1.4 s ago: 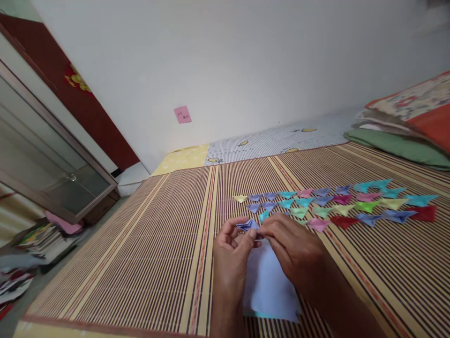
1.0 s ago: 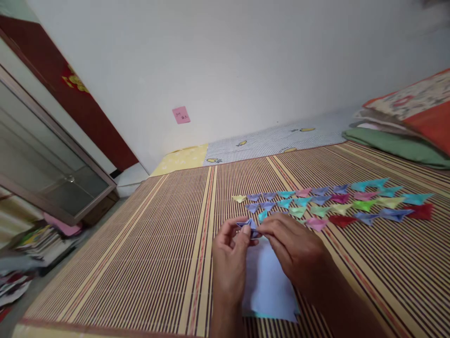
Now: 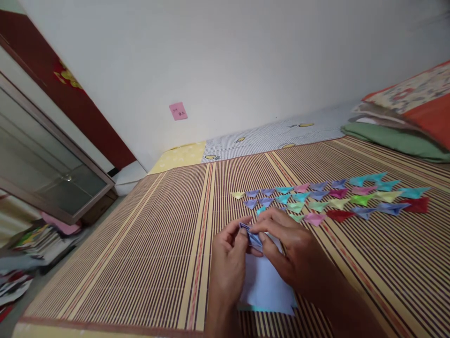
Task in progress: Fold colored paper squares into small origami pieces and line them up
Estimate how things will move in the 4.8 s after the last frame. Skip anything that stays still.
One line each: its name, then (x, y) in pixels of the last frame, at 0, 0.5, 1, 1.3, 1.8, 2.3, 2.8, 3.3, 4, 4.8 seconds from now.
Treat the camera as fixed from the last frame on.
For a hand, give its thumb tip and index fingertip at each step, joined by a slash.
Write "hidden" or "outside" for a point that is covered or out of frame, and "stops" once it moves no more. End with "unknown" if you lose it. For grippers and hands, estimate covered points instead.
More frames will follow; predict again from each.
small purple origami piece: (252, 237) (255, 240) (257, 241) (257, 239) (259, 242) (262, 242) (263, 242) (262, 241) (259, 238) (257, 234)
left hand: (248, 224)/(253, 217) (257, 228)/(262, 220) (256, 229)/(259, 220) (255, 230)/(261, 220) (257, 228)/(262, 225) (263, 231)/(270, 229) (262, 230)/(268, 227) (257, 227)/(261, 225) (256, 226)/(259, 225) (254, 226)/(248, 221)
right hand: (262, 233)/(251, 239) (263, 233)/(249, 237) (266, 236)/(257, 243) (266, 234)/(262, 248) (266, 233)/(261, 241) (268, 233)/(263, 238) (274, 236)/(263, 244) (275, 237)/(263, 242) (265, 240)/(263, 245) (264, 237)/(260, 237)

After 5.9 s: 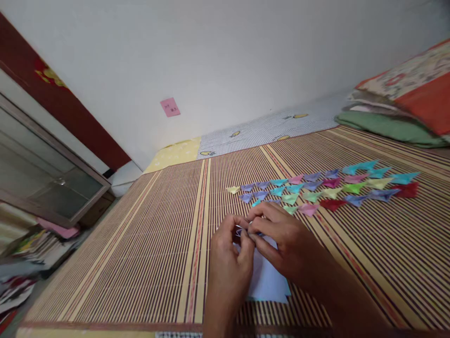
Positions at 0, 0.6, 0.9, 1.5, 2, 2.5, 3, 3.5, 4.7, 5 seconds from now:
small purple origami piece: (243, 232) (248, 235) (249, 237) (250, 231) (253, 224) (260, 221) (262, 219) (256, 224) (266, 211) (292, 193)
left hand: (244, 231)/(251, 233) (250, 237)/(255, 236) (250, 241)/(255, 243) (252, 235)/(257, 240) (248, 228)/(257, 231) (251, 229)/(261, 227) (254, 229)/(263, 228) (247, 228)/(255, 230) (230, 217)/(228, 215) (212, 213)/(214, 213)
right hand: (252, 231)/(252, 242) (257, 229)/(257, 240) (256, 229)/(255, 240) (261, 228)/(259, 235) (264, 215)/(266, 220) (268, 220)/(267, 225) (269, 218)/(268, 224) (268, 219)/(263, 226) (283, 208)/(278, 216) (313, 195)/(306, 196)

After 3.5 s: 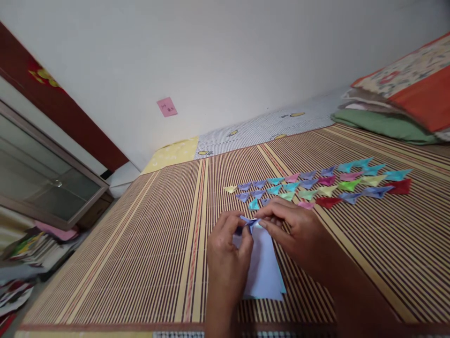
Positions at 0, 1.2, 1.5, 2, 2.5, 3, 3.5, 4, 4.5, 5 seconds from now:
small purple origami piece: (250, 223) (258, 211) (283, 193) (223, 195) (225, 200) stops
lavender paper square: (259, 263) (259, 263) (259, 263) (259, 263) (259, 263) (259, 263) (259, 263) (241, 267) (226, 247) (211, 226)
left hand: (243, 227)/(251, 229) (225, 217)/(225, 215) (208, 213)/(211, 213) (195, 213)/(199, 214) (193, 213)/(197, 216) (196, 213)/(200, 215) (195, 213)/(199, 215) (202, 212)/(206, 216) (218, 215)/(222, 213) (218, 218)/(222, 212)
right hand: (263, 218)/(259, 225) (278, 207)/(273, 215) (307, 193)/(300, 195) (226, 190)/(228, 186) (229, 196)/(229, 189) (233, 190)/(234, 185) (265, 235)/(263, 229) (267, 245)/(265, 239) (264, 216)/(264, 217) (239, 218)/(240, 213)

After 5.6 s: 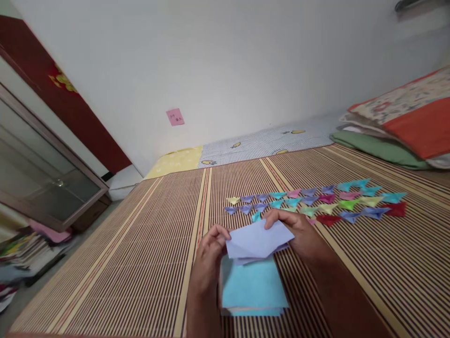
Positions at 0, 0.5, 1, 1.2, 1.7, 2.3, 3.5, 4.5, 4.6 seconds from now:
lavender paper square: (259, 239) (253, 239) (257, 237) (258, 246) (253, 235) (255, 228) (238, 224) (235, 217) (235, 219)
left hand: (229, 236)/(230, 241) (243, 234)/(238, 240) (244, 234)/(241, 235) (239, 232)/(241, 234) (245, 231)/(238, 223) (241, 231)/(242, 217) (228, 223)/(226, 227) (239, 226)/(237, 223) (244, 227)/(240, 222)
right hand: (267, 224)/(269, 229) (283, 208)/(255, 211) (256, 227)/(259, 232) (262, 227)/(257, 231) (256, 228)/(259, 233) (271, 212)/(258, 223) (261, 226)/(267, 234) (258, 223)/(265, 233) (257, 224)/(264, 234)

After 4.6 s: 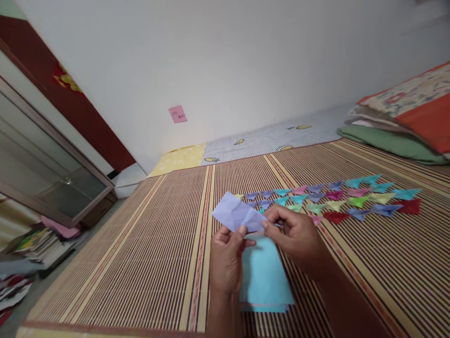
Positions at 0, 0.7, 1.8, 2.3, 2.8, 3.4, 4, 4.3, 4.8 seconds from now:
lavender paper square: (240, 215) (240, 216) (255, 221) (252, 222) (250, 227) (248, 227) (261, 243) (259, 240) (253, 223)
left hand: (248, 224)/(244, 219) (246, 223)/(237, 218) (250, 231)/(255, 233) (233, 219)/(224, 211) (251, 228)/(253, 225) (248, 228)/(248, 224) (264, 242)/(267, 243) (261, 238)/(265, 239) (253, 222)/(246, 208)
right hand: (262, 221)/(269, 230) (265, 223)/(263, 218) (266, 221)/(271, 228) (265, 223)/(277, 232) (265, 223)/(271, 230) (263, 222)/(262, 223) (262, 232)/(259, 234) (263, 239)/(261, 246) (258, 221)/(257, 229)

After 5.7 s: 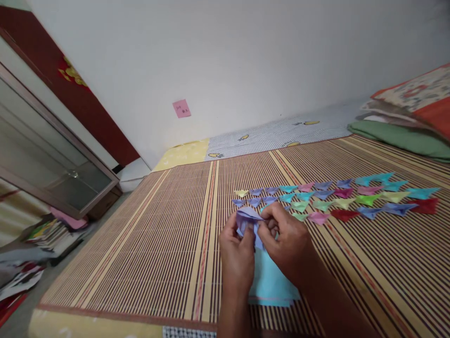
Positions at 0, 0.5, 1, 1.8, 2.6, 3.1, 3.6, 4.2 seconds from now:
lavender paper square: (250, 223) (250, 222) (254, 226) (270, 238) (257, 226) (254, 227) (253, 232) (250, 227)
left hand: (252, 223)/(249, 210) (240, 225)/(247, 216) (255, 222)/(246, 215) (264, 228)/(263, 248) (245, 225)/(252, 219) (232, 218)/(249, 216) (235, 219)/(252, 224) (255, 228)/(248, 225)
right hand: (265, 221)/(264, 225) (268, 212)/(258, 211) (261, 215)/(262, 222) (265, 210)/(269, 222) (268, 208)/(263, 213) (268, 230)/(257, 216) (264, 224)/(262, 229) (259, 220)/(258, 225)

